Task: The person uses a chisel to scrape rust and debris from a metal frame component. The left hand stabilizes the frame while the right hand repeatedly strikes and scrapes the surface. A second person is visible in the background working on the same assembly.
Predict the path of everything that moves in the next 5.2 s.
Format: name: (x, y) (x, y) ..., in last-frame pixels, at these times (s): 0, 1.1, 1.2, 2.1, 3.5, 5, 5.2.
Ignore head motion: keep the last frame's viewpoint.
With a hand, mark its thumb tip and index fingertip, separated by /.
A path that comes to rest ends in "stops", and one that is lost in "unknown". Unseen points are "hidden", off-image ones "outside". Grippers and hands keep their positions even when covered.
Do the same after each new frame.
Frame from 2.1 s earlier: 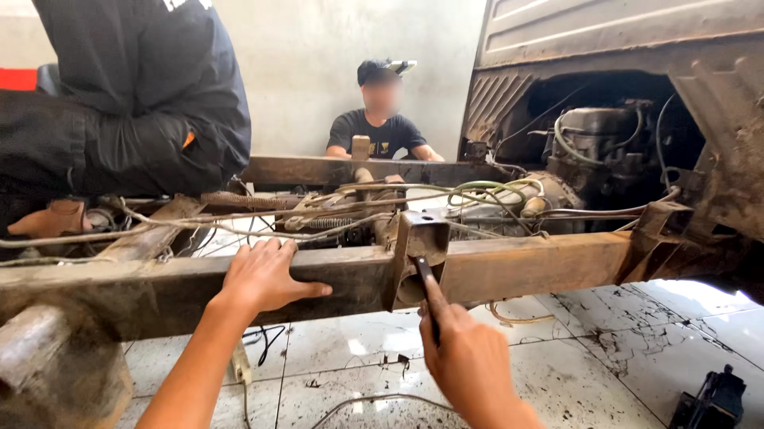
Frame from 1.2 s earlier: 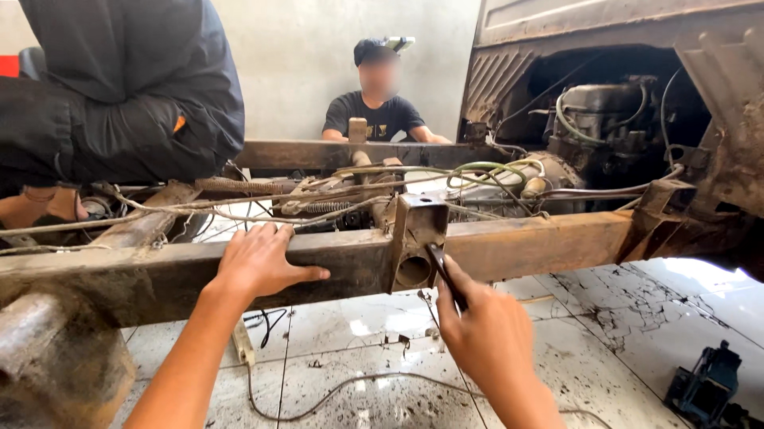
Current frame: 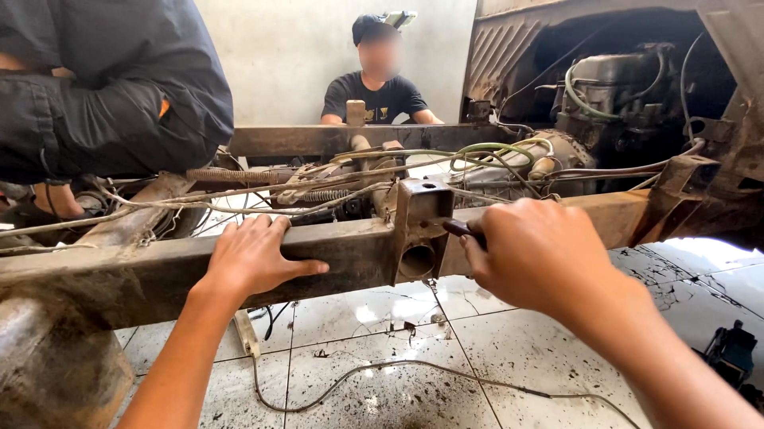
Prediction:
dark-handled metal scraper: (463, 230) (467, 226) (466, 236) (445, 230) (447, 230) (515, 220) (534, 216)
left hand: (330, 277)/(280, 221) (326, 257)/(282, 206) (323, 269)/(281, 213) (329, 267)/(284, 215) (322, 267)/(273, 218) (329, 269)/(282, 220) (331, 273)/(285, 224)
right hand: (471, 241)/(494, 257) (474, 239)/(476, 236) (472, 250)/(465, 233) (455, 248)/(461, 242) (456, 247)/(457, 249) (549, 255)/(520, 213) (563, 276)/(512, 203)

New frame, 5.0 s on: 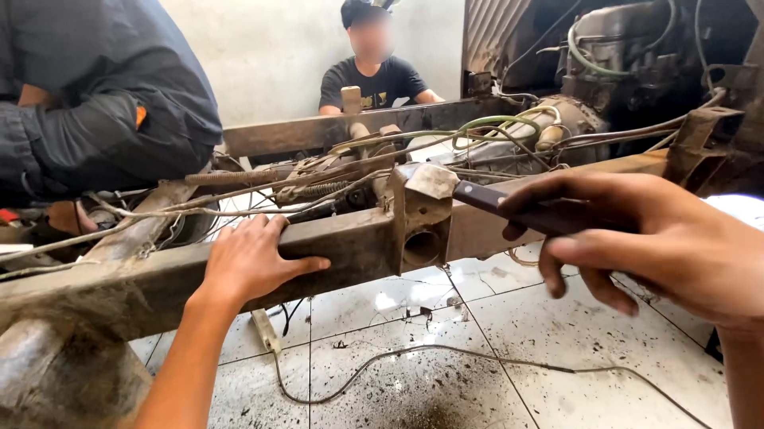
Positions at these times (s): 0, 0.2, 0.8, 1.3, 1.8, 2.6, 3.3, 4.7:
dark-handled metal scraper: (519, 207) (538, 201) (469, 179) (481, 211) (456, 282) (467, 220) (494, 240) (486, 220)
left hand: (330, 273)/(280, 226) (333, 277)/(283, 230) (417, 223)/(392, 169) (401, 189)/(390, 166) (399, 189)/(389, 162) (400, 196)/(404, 184) (395, 193)/(393, 179) (404, 197)/(404, 185)
right hand: (560, 243)/(525, 198) (575, 268)/(512, 189) (519, 91)/(486, 171) (515, 198)/(495, 232) (462, 270)/(452, 259) (475, 255)/(498, 223) (569, 244)/(527, 255) (520, 206)/(502, 239)

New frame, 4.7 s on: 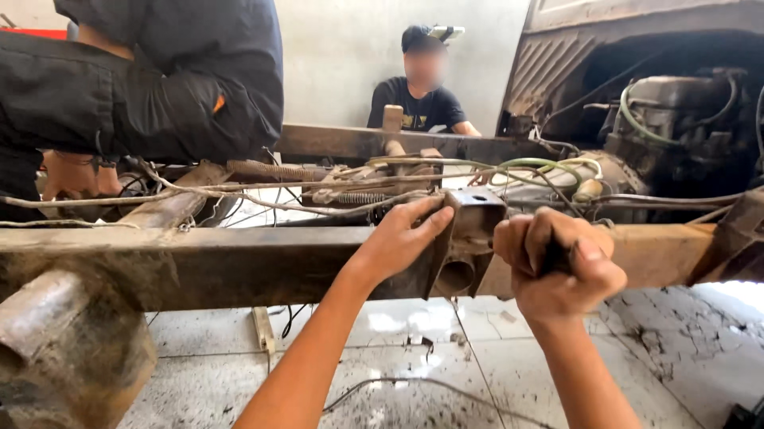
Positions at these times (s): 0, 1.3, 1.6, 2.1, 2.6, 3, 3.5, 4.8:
dark-handled metal scraper: (547, 251) (517, 240) (548, 257) (567, 277) (585, 287) (553, 231) (423, 138) (446, 229)
left hand: (451, 213)/(447, 201) (446, 209)/(445, 200) (445, 209)/(444, 198) (444, 208)/(442, 196) (441, 204)/(430, 189) (427, 214)/(426, 190) (383, 200)/(349, 228) (382, 198)/(354, 217)
right hand: (594, 244)/(555, 273) (547, 227)/(516, 250) (559, 239)/(521, 257) (587, 232)/(535, 251) (633, 258)/(565, 263) (677, 187)/(594, 230) (402, 106)/(410, 135) (433, 135)/(434, 171)

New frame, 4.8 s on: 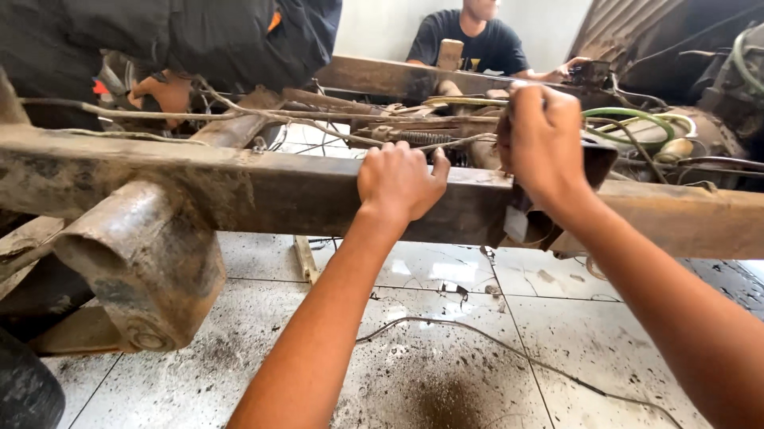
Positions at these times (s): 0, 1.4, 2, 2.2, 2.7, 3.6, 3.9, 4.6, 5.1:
dark-handled metal scraper: (518, 191) (515, 200) (533, 137) (534, 133) (537, 120) (533, 124) (532, 126) (530, 178) (523, 199)
right hand: (520, 82)/(513, 125) (532, 88)/(513, 128) (573, 36)/(549, 91) (518, 58)/(523, 107) (557, 31)/(544, 99) (525, 24)/(496, 65) (547, 19)/(524, 55) (531, 32)/(479, 47) (512, 63)/(485, 92)

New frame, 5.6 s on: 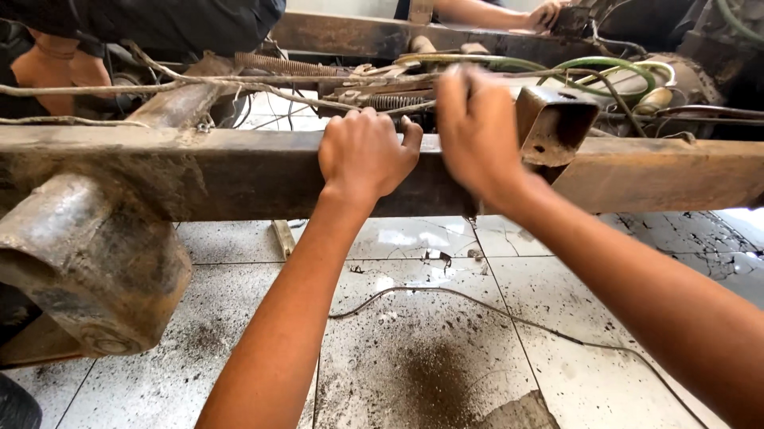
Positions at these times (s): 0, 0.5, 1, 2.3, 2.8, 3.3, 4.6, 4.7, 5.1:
dark-handled metal scraper: (494, 163) (493, 159) (557, 296) (562, 280) (540, 250) (539, 251) (537, 250) (521, 247) (525, 245)
left hand: (413, 124)/(372, 150) (407, 126)/(373, 141) (387, 133)/(356, 150) (380, 130)/(351, 144) (371, 130)/(345, 144) (373, 131)/(347, 147) (368, 130)/(344, 145) (369, 130)/(345, 143) (374, 131)/(348, 139)
right hand: (454, 65)/(454, 105) (492, 86)/(488, 126) (554, 232)/(533, 249) (559, 307)/(553, 284) (536, 278)/(544, 251) (535, 280)/(541, 256) (528, 279)/(541, 243) (528, 280)/(521, 253) (545, 269)/(524, 245)

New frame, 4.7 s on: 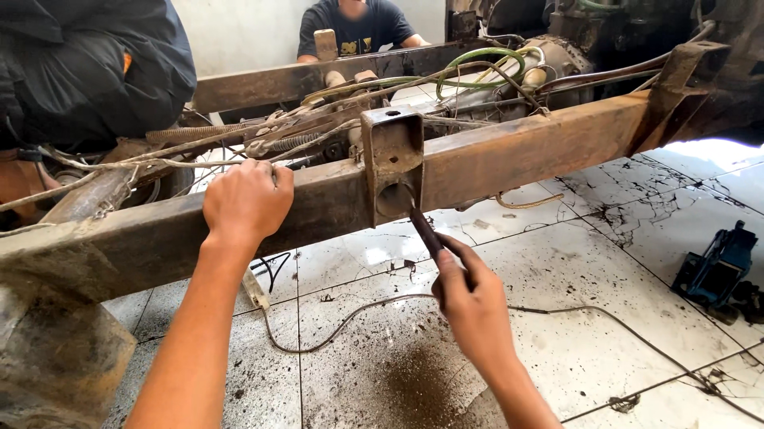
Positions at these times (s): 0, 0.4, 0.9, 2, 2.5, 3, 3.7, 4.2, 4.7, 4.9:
dark-handled metal scraper: (427, 235) (430, 233) (431, 226) (411, 229) (405, 239) (407, 248) stops
left hand: (278, 165)/(266, 180) (282, 165)/(267, 176) (284, 170)/(270, 182) (281, 176)/(269, 190) (281, 178)/(268, 193) (277, 185)/(265, 195) (277, 191)/(264, 204) stops
right hand: (436, 263)/(432, 240) (448, 249)/(433, 232) (433, 243)/(437, 217) (410, 255)/(412, 227) (405, 263)/(410, 230) (408, 273)/(413, 237) (410, 270)/(411, 234) (408, 267)/(415, 235) (410, 273)/(408, 231) (408, 273)/(406, 230)

